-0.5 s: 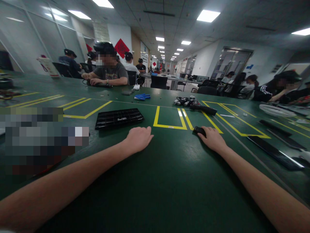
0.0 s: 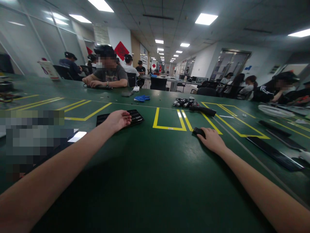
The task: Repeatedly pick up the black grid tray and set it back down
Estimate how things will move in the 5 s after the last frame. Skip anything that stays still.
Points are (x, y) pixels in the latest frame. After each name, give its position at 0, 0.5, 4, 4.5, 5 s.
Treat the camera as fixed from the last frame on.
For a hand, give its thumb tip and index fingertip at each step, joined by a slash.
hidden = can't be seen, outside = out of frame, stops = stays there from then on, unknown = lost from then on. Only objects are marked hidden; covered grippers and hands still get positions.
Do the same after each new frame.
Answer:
black grid tray: (121, 118) (119, 118) (175, 152) (169, 145) (165, 138)
left hand: (129, 113)/(129, 116) (132, 119)/(123, 120) (161, 144)/(153, 151) (152, 139)/(151, 139) (152, 139)/(148, 134)

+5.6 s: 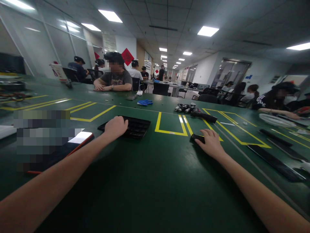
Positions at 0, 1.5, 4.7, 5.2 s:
black grid tray: (127, 126) (126, 126) (179, 160) (179, 159)
left hand: (128, 120)/(124, 124) (154, 137)/(154, 139) (162, 151)/(156, 155) (163, 159)/(160, 148)

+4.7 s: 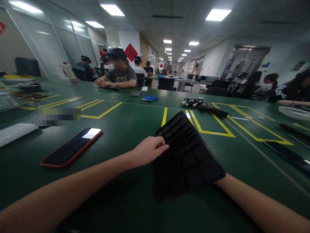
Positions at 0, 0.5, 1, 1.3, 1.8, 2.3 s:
black grid tray: (186, 157) (187, 156) (168, 133) (130, 117) stops
left hand: (168, 147)/(163, 151) (170, 155)/(166, 144) (158, 134)/(153, 130) (135, 118)/(126, 120) (146, 134)/(157, 129) (159, 149)/(161, 150)

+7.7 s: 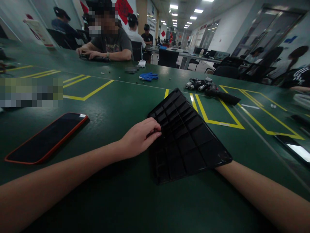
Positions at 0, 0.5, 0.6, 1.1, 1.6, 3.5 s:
black grid tray: (185, 139) (185, 138) (185, 138) (137, 95) (112, 96) hidden
small black handle: hidden hidden hidden (204, 111) (217, 117) (212, 114)
left hand: (159, 134)/(159, 135) (162, 138)/(160, 127) (162, 141)/(161, 129) (136, 100)/(129, 99) (132, 96)/(136, 91) unknown

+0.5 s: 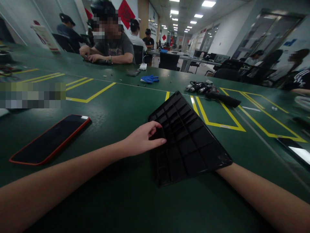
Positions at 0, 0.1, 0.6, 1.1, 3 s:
black grid tray: (186, 140) (185, 140) (139, 98) (115, 98) hidden
small black handle: hidden hidden (204, 114) (218, 119) (212, 117)
left hand: (163, 141)/(161, 130) (163, 143)/(162, 131) (138, 102)/(130, 102) (134, 98)/(137, 94) unknown

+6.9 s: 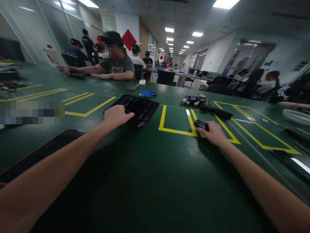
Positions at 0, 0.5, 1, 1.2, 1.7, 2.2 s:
black grid tray: (133, 111) (116, 113) stops
small black handle: (202, 126) (210, 129) (210, 129) (208, 129) stops
left hand: (134, 114)/(125, 115) (133, 113)/(137, 109) (163, 146)/(167, 145) (169, 149)/(169, 146) (147, 120)/(147, 121) (127, 112)/(115, 114)
right hand: (199, 129)/(202, 125) (192, 127)/(197, 118) (190, 130)/(190, 121) (204, 129)/(207, 125) stops

